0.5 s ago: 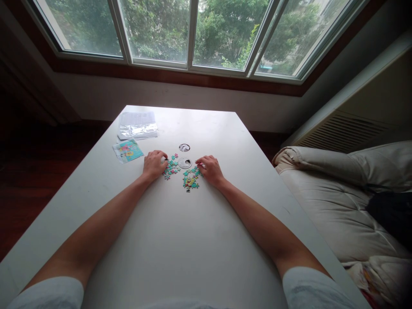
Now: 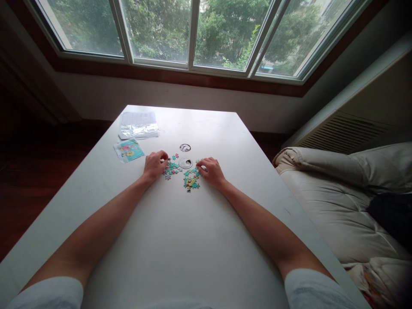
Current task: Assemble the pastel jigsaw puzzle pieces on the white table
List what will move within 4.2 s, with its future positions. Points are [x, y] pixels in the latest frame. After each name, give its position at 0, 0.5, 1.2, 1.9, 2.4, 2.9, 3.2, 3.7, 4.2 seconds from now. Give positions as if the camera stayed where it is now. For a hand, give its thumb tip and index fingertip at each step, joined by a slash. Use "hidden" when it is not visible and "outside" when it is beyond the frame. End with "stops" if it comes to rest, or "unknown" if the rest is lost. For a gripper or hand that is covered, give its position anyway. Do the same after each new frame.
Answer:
small teal jigsaw piece: [169, 159] [179, 160] [188, 171] [185, 174] [187, 169] [188, 173] [188, 173] [184, 175] [184, 180]
small pastel jigsaw piece: [196, 166] [195, 165] [194, 167] [193, 169] [192, 172] stops
left hand: [166, 161]/[168, 159] [179, 162]/[178, 161] [189, 173]/[188, 173] [185, 177]/[185, 178] [188, 170]/[187, 168] [190, 176]/[189, 172] [189, 178]/[187, 173] [186, 180]/[185, 176] [183, 184]/[182, 182]
right hand: [199, 168]/[197, 168] [196, 168]/[195, 169] [194, 167]/[195, 168] [194, 172]/[194, 168] [193, 175]/[197, 172] stops

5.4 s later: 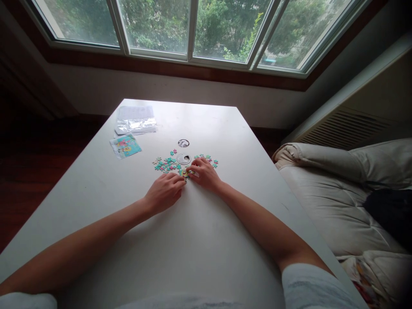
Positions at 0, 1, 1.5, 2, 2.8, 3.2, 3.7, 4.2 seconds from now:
left hand: [180, 189]/[187, 187] [181, 193]/[186, 181] [181, 188]/[186, 179] [178, 184]/[181, 175] [167, 167]/[169, 160] [167, 163]/[168, 156] [166, 162]/[168, 160] [167, 163]/[169, 160]

